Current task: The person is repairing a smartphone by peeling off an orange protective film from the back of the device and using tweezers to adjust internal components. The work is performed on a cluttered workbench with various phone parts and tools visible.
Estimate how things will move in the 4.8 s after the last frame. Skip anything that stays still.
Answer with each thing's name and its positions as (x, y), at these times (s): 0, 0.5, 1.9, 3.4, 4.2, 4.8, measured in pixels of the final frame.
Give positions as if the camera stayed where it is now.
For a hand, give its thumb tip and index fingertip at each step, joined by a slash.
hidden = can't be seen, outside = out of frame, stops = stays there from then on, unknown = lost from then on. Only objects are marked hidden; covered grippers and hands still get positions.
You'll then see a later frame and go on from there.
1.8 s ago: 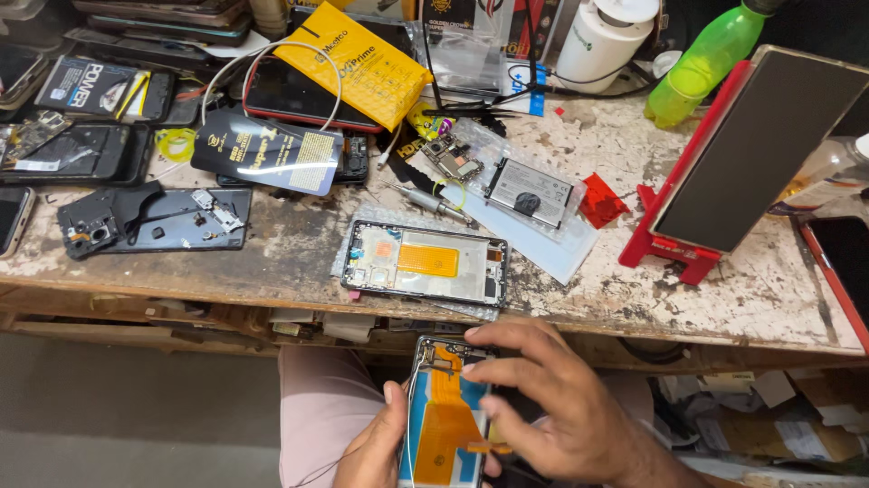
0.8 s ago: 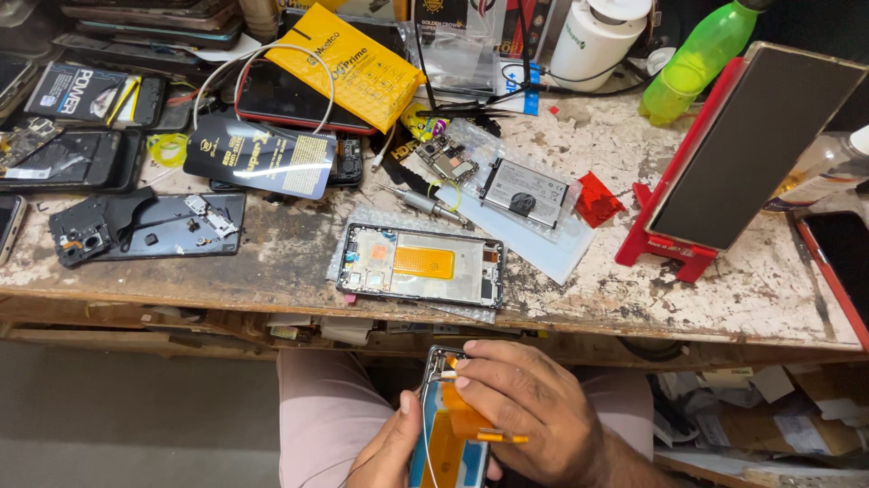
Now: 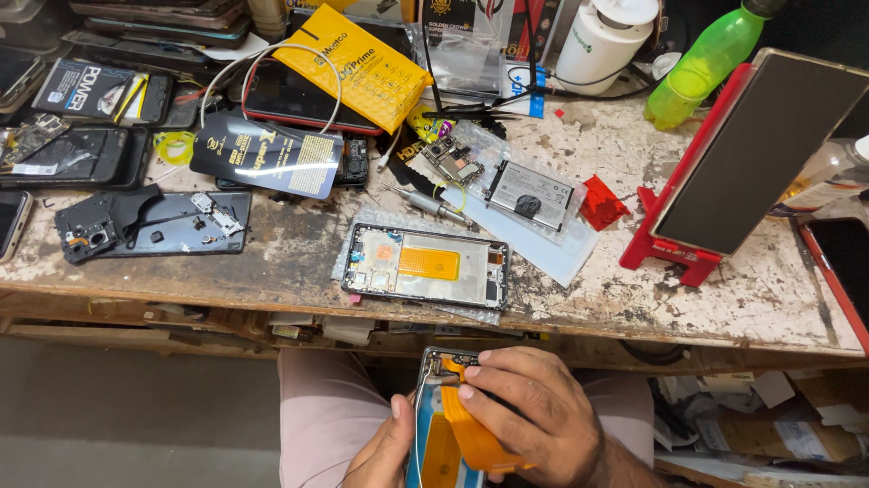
left hand: (397, 393)/(433, 394) (390, 397)/(440, 390) (395, 394)/(435, 391) (393, 388)/(438, 344) stops
right hand: (471, 449)/(467, 388) (478, 458)/(475, 397) (473, 461)/(475, 397) (445, 460)/(452, 369) (431, 461)/(451, 371) (460, 425)/(451, 367)

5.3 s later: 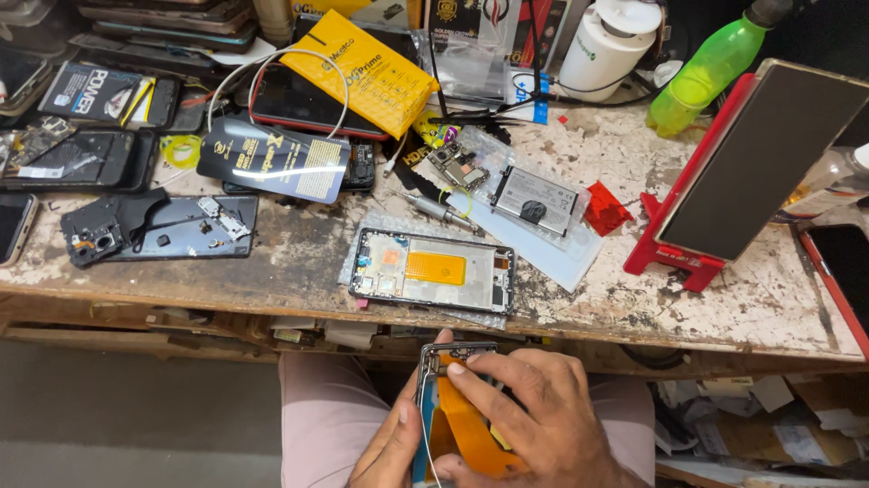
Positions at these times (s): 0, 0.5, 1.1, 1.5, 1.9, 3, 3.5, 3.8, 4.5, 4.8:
phone frame with blue adhesive and orange flex cable: (454, 431) (457, 430) (439, 418) (435, 435) (400, 407) (403, 381) (393, 398) (335, 390) (327, 353) (318, 334)
silver phone frame with orange strip: (432, 271) (432, 271) (432, 271) (432, 271) (432, 271) (432, 271) (432, 271) (432, 271) (423, 259) (412, 260)
clear bubble wrap sleeve: (425, 275) (425, 275) (425, 275) (425, 275) (425, 275) (425, 275) (425, 275) (425, 275) (414, 262) (400, 267)
left hand: (402, 390)/(445, 342) (404, 390)/(447, 348) (357, 368)/(450, 344) (370, 368)/(447, 347) (281, 359)/(411, 335) (307, 381)/(426, 325) (314, 395)/(402, 340) (254, 391)/(364, 330) (245, 350)/(346, 300) (232, 331)/(340, 277)
right hand: (444, 461)/(459, 373) (439, 457)/(460, 372) (483, 427)/(496, 363) (489, 376)/(460, 352) (519, 370)/(488, 338) (450, 409)/(429, 386) (443, 416)/(442, 399) (467, 322)/(467, 275) (441, 306)/(457, 221) (467, 294)/(458, 240)

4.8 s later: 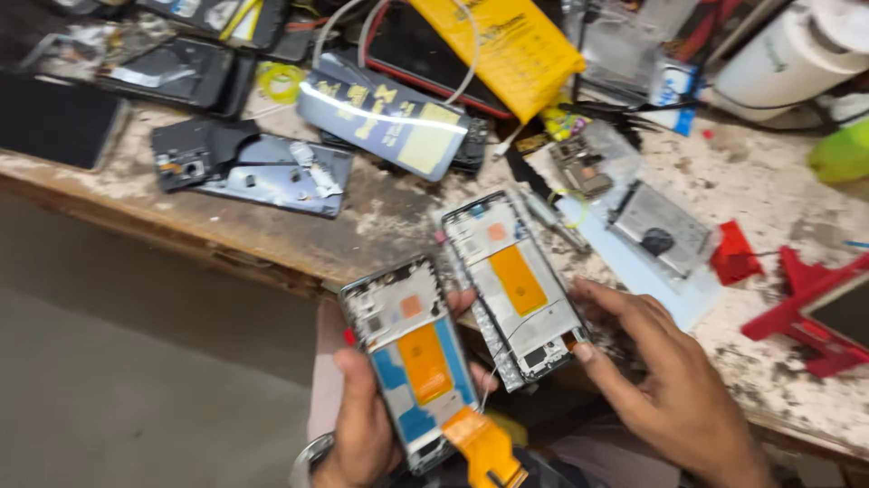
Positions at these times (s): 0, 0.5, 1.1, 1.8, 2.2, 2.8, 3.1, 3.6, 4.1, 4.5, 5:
phone frame with blue adhesive and orange flex cable: (414, 363) (396, 350) (410, 357) (419, 353) (456, 352) (462, 391) (458, 402) (439, 402) (372, 351) (386, 339) (467, 305)
silver phone frame with orange strip: (513, 282) (520, 279) (513, 283) (520, 285) (516, 281) (516, 281) (516, 281) (516, 281) (521, 294) (523, 302) (674, 298)
left hand: (331, 351)/(439, 293) (304, 322)/(432, 271) (295, 336)/(435, 281) (299, 330)/(440, 276) (353, 318)/(485, 290) (376, 383)/(474, 316) (371, 399)/(471, 321) (347, 395)/(437, 314) (255, 329)/(388, 271) (282, 305)/(350, 254) (404, 271)/(423, 241)
right hand: (581, 351)/(583, 284) (564, 356)/(577, 297) (605, 336)/(585, 301) (588, 354)/(588, 313) (603, 349)/(616, 312) (504, 396)/(518, 369) (498, 402)/(516, 372) (564, 397)/(579, 373) (482, 396)/(549, 297) (515, 378)/(572, 292) (639, 373)/(772, 320)

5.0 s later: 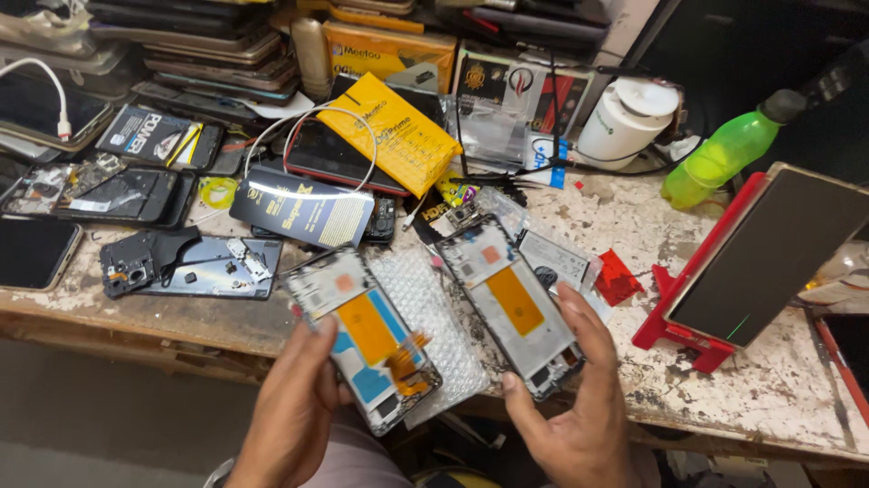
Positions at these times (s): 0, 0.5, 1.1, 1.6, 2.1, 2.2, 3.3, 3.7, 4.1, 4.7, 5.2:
phone frame with blue adhesive and orange flex cable: (360, 339) (400, 326) (401, 326) (397, 333) stops
silver phone frame with orange strip: (513, 305) (577, 330) (532, 354) (460, 392) (471, 389) (468, 391) outside outside outside outside outside
left hand: (311, 323)/(335, 299) (345, 322)/(351, 300) (355, 345)/(345, 296) (329, 399)/(385, 304) (270, 407)/(295, 329) (269, 433)/(327, 322) (390, 433)/(457, 382) (411, 426)/(463, 383) (419, 420)/(465, 375) (439, 425)/(483, 385) (442, 426)/(491, 393)
right hand: (512, 375)/(571, 306) (562, 404)/(647, 362) (530, 422)/(597, 392) (550, 427)/(536, 377) (561, 455)/(547, 396) (552, 457)/(539, 400) (483, 468)/(489, 443) (486, 481)/(489, 428) (490, 456)/(496, 421) (517, 441)/(524, 432) (507, 430)/(514, 440)

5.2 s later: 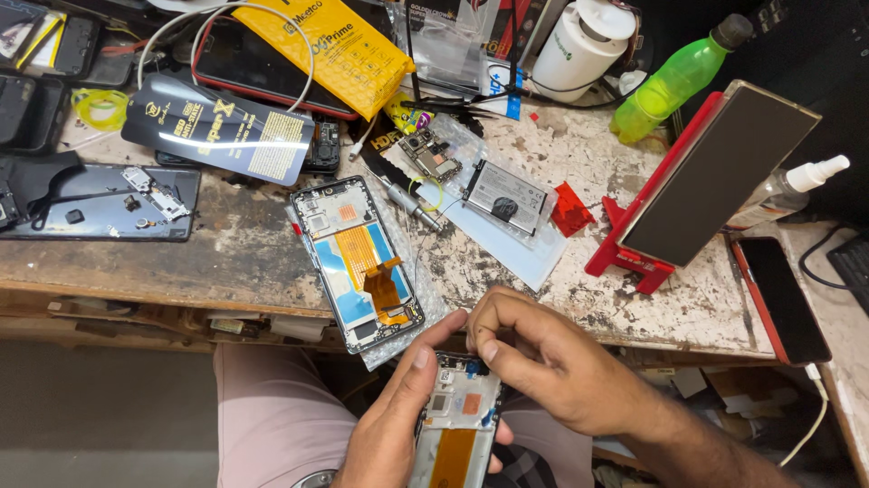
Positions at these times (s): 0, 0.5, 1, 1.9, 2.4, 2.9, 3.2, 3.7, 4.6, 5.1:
silver phone frame with orange strip: (455, 435) (455, 430) (465, 426) (477, 424) (477, 425) (476, 428) (477, 432) (474, 432) (474, 425) (481, 425)
left hand: (413, 350)/(458, 317) (409, 342)/(463, 319) (417, 333)/(480, 317) (429, 335)/(494, 323) (422, 334)/(496, 343) (429, 342)/(468, 358) (434, 344)/(488, 363) (433, 343)/(484, 348) (420, 338)/(491, 331) (425, 336)/(499, 330)
right hand: (483, 346)/(488, 357) (553, 305)/(547, 319) (553, 286)/(556, 289) (519, 362)/(521, 338) (496, 369)/(483, 341) (490, 384)/(475, 352) (479, 376)/(478, 360) (489, 379)/(490, 364) (562, 287)/(548, 289) (554, 297)/(549, 285)

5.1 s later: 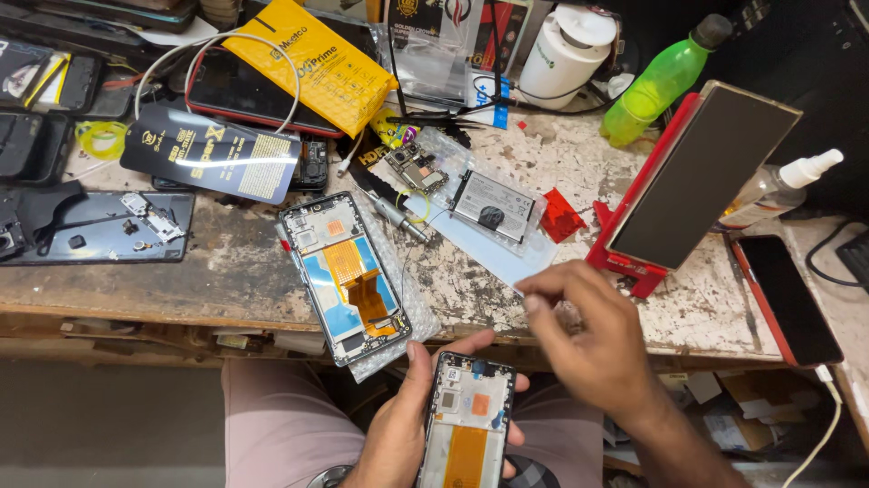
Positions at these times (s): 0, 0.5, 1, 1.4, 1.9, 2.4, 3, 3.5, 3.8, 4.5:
left hand: (408, 346)/(486, 338) (416, 351)/(482, 365) (418, 353)/(468, 354) (424, 355)/(480, 368) (409, 347)/(481, 339) (406, 351)/(481, 342) (411, 355)/(481, 381) (422, 360)/(476, 380) (423, 356)/(478, 378) (418, 351)/(496, 345)
right hand: (535, 303)/(529, 291) (459, 380)/(439, 352) (454, 391)/(452, 379) (455, 403)/(459, 395) (555, 285)/(561, 274) (535, 278)/(527, 266) (471, 407)/(443, 378) (464, 420)/(460, 409) (466, 387)/(470, 383) (522, 272)/(524, 257)

